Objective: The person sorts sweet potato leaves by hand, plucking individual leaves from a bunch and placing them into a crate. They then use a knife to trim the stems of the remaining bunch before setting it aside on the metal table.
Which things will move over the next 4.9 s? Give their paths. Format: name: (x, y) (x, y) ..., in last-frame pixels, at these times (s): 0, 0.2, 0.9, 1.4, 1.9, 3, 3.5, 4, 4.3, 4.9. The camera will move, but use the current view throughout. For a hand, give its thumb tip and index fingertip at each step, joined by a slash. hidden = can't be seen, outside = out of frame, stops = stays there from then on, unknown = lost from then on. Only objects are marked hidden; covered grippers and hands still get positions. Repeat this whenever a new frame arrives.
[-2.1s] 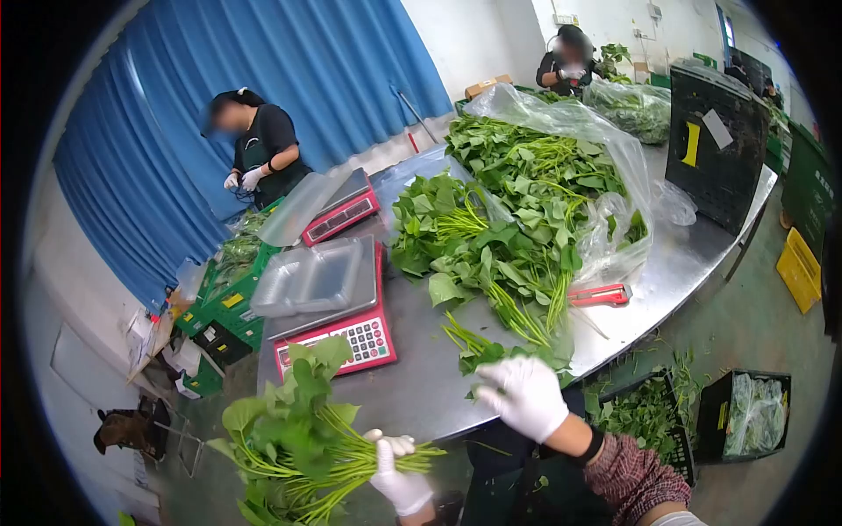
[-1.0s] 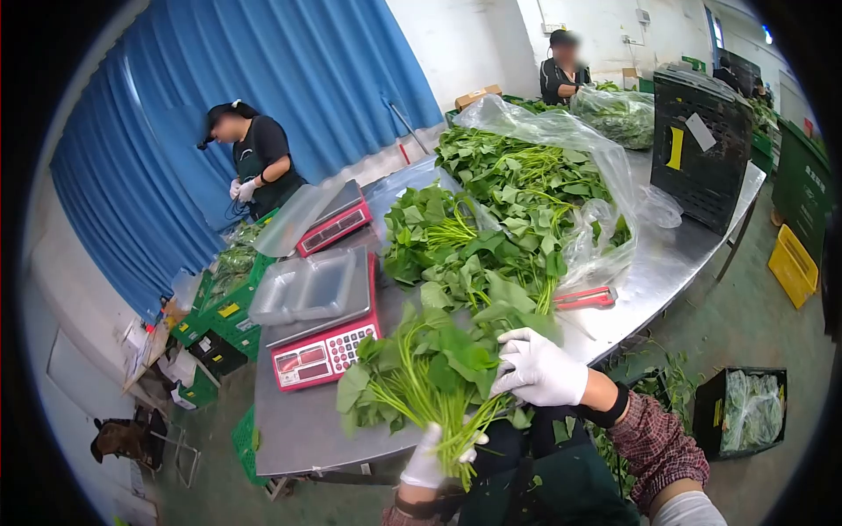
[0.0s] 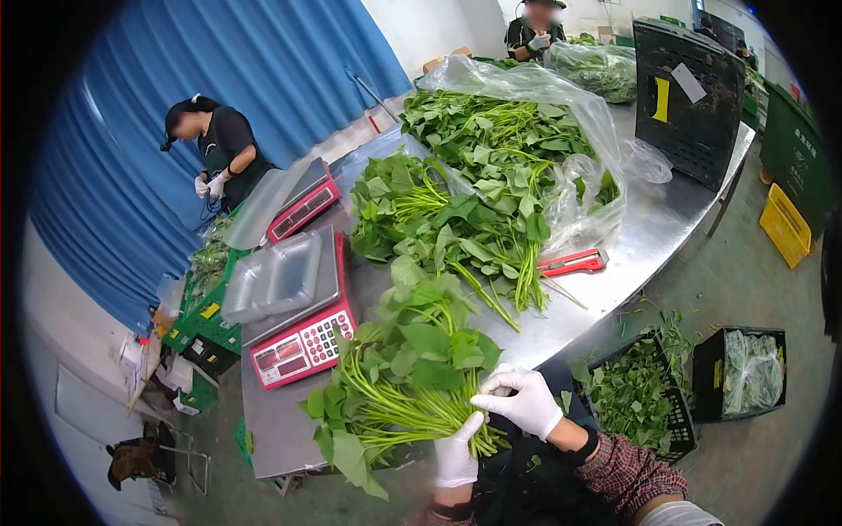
bunch of sweet potato leaves: (405, 379) (400, 384) (384, 380) (407, 388) (402, 391) (398, 387) (401, 389) (418, 383) stops
left hand: (480, 415)/(462, 395) (470, 414)/(458, 402) (453, 400)/(450, 393) (488, 420)/(473, 401) (491, 419)/(472, 400) (450, 403)/(454, 399) (469, 420)/(471, 413) (477, 440)/(476, 419) (470, 439)/(468, 421) (473, 430)/(474, 412)
right hand: (479, 398)/(485, 394) (479, 406)/(485, 402) (632, 398)/(634, 391) (475, 394)/(478, 390) (474, 394)/(478, 389) (486, 419)/(494, 419) (498, 419)/(502, 402) (475, 409)/(460, 416) (472, 418)/(466, 419) (480, 410)/(476, 407)

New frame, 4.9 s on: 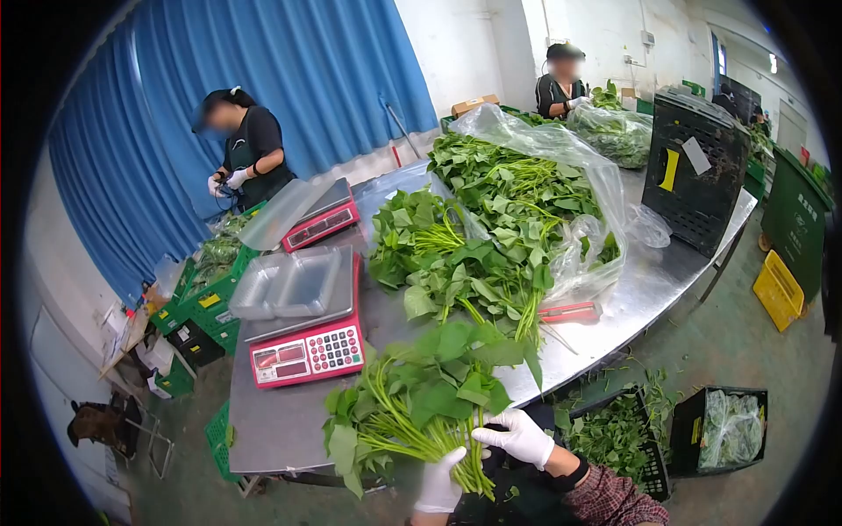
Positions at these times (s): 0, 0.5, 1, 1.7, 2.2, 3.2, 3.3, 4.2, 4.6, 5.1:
bunch of sweet potato leaves: (421, 405) (298, 428) (347, 415) (369, 400) (374, 401) (314, 412) (347, 412) (382, 389) (398, 394) (411, 379)
sweet potato sprig: (482, 326) (482, 326) (460, 322) (404, 336) (407, 344) hidden hidden hidden hidden hidden
sweet potato sprig: hidden hidden hidden hidden hidden (514, 349) (500, 367) (417, 344) hidden hidden
left hand: (465, 449)/(467, 434) (384, 433)/(370, 422) (424, 430)/(411, 420) (426, 421)/(426, 410) (442, 428)/(438, 415) (393, 426)/(378, 412) (416, 427)/(407, 419) (453, 419)/(444, 411) (458, 438)/(451, 421) (472, 430)/(468, 410)
right hand: (476, 429)/(471, 428) (498, 386)/(501, 364) (490, 383)/(497, 379) (574, 386)/(564, 380) (455, 422)/(459, 418) (502, 389)/(509, 394) (488, 403)/(491, 403) (608, 371)/(605, 353) (514, 395)/(501, 383) (603, 414)/(604, 394)

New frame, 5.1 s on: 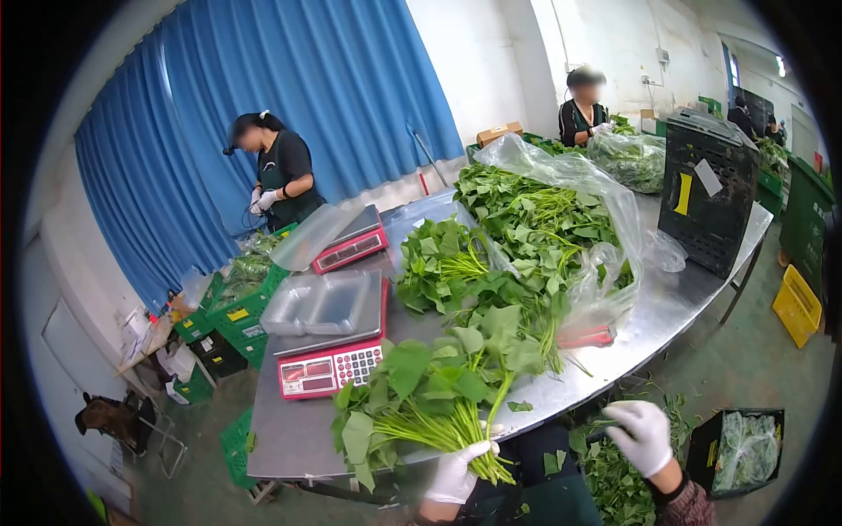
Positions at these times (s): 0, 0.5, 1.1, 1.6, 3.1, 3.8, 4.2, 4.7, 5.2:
bunch of sweet potato leaves: (432, 394) (453, 405) (455, 403) (452, 402) (562, 499) (542, 471) (596, 484) (621, 505) (611, 503)
red-handled knife: (584, 338) (584, 338) (584, 338) (584, 338) (584, 338) (601, 357) (639, 481) (647, 489) (688, 513)
left hand: (486, 444)/(483, 426) (499, 453)/(501, 438) (500, 452)/(504, 437) (510, 459)/(510, 445) (558, 518)/(575, 460) (538, 458)/(545, 444) (614, 466)/(617, 455) (644, 487)/(641, 480) (634, 476)/(637, 470)
right hand: (611, 432)/(611, 413) (526, 406)/(525, 395) (524, 417)/(511, 402) (544, 406)/(538, 397) (540, 515)/(517, 496) (622, 370)/(622, 356) (640, 489)/(647, 474) (639, 498)/(646, 495) (681, 522)/(686, 524)

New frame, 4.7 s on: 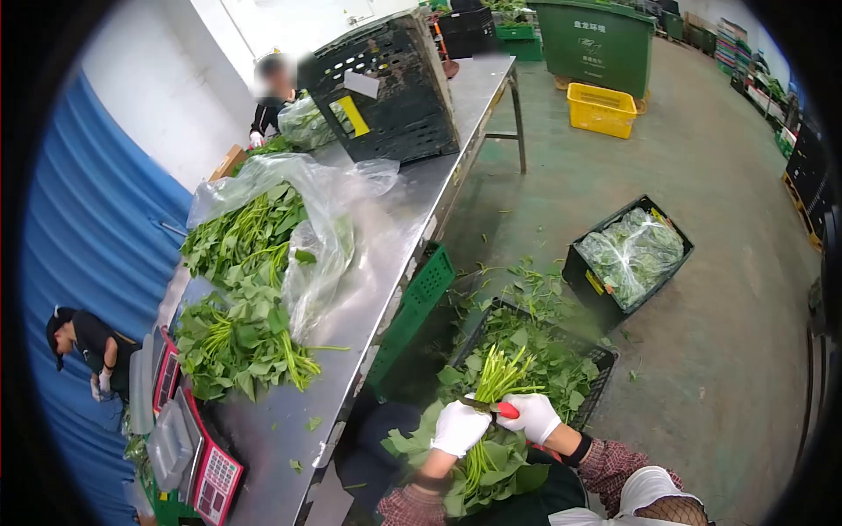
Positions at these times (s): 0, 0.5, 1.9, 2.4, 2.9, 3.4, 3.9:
bunch of sweet potato leaves: (480, 441) (422, 474) (262, 418) (263, 425) (245, 463) (250, 459) (251, 454)
red-handled knife: (497, 409) (598, 371) (285, 342) stops
left hand: (487, 412)/(482, 405) (424, 439)/(425, 429) (307, 483)/(306, 474) (313, 484)/(297, 461) (299, 474)/(296, 457) (295, 471)/(288, 453) (290, 468)/(289, 456)
right hand: (496, 421)/(506, 411) (599, 382)/(610, 377) (288, 471)/(282, 470) (290, 475)/(296, 470) (274, 468)/(262, 460) (283, 438)/(276, 435) (293, 424)/(290, 419)

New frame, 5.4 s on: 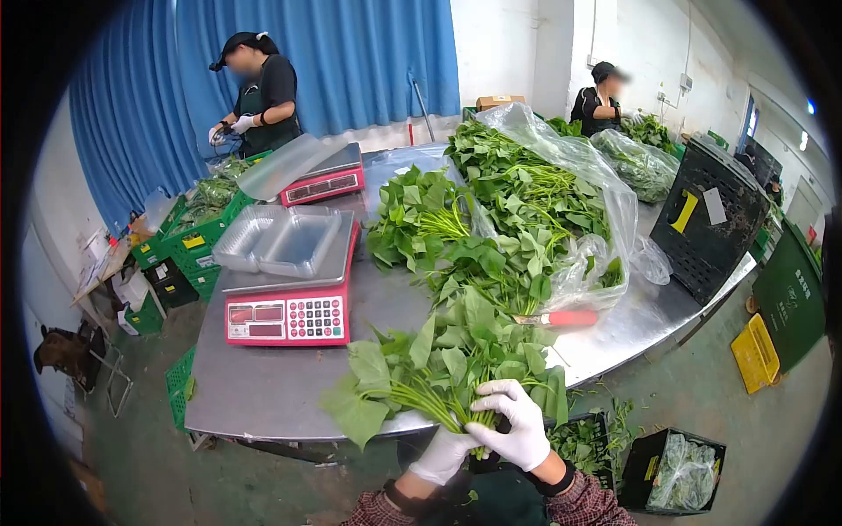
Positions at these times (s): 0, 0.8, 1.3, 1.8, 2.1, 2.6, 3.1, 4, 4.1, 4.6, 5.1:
bunch of sweet potato leaves: (447, 375) (436, 382) (438, 377) (444, 371) (444, 370) (466, 368) (474, 372) (468, 368) (461, 368) (442, 369) (478, 354)
single sweet potato leaf: hidden hidden hidden hidden (556, 404) (547, 506) hidden hidden hidden hidden hidden
left hand: (489, 437)/(487, 416) (498, 434)/(492, 411) (490, 423)/(496, 419) (481, 420)/(488, 408) (469, 436)/(493, 406) (491, 416)/(493, 407) (498, 410)/(507, 409) (496, 421)/(501, 408) (487, 420)/(493, 408) (476, 425)/(477, 420) (482, 424)/(483, 404)
right hand: (478, 417)/(485, 399) (487, 417)/(501, 405) (490, 426)/(511, 419) (470, 432)/(476, 427) (480, 426)/(483, 424) (498, 454)/(502, 448) (508, 485)/(522, 463) (510, 414)/(521, 408) (502, 414)/(515, 407) (452, 425)/(474, 400) (482, 399)/(483, 388)

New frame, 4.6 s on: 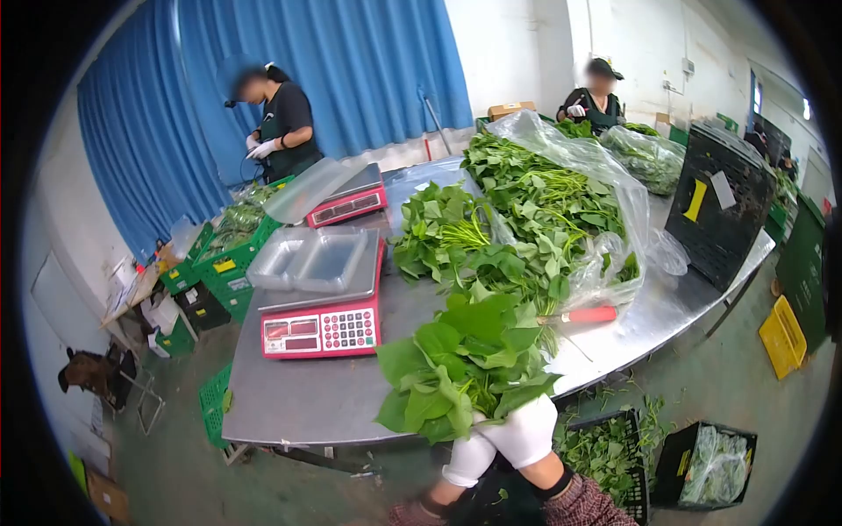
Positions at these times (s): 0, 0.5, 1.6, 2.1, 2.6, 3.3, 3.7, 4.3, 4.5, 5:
bunch of sweet potato leaves: (467, 368) (500, 353) (480, 366) (478, 367) (501, 367) (503, 372) (486, 366) (498, 361) stops
single sweet potato leaf: hidden hidden hidden hidden (589, 359) (604, 374) (692, 395) hidden hidden hidden
left hand: (502, 420)/(503, 416) (507, 418)/(508, 400) (507, 438)/(509, 433) (503, 436)/(510, 430) (494, 423)/(511, 425) (493, 427)/(500, 429) (489, 418)/(502, 420) stops
right hand: (478, 419)/(497, 394) (506, 394)/(507, 384) (499, 389)/(504, 359) (528, 380)/(525, 362) (562, 367)/(569, 348) (569, 372)/(566, 363) (685, 379)/(670, 357) (579, 351)/(571, 338) (584, 358)/(571, 349) (595, 355)/(580, 360)

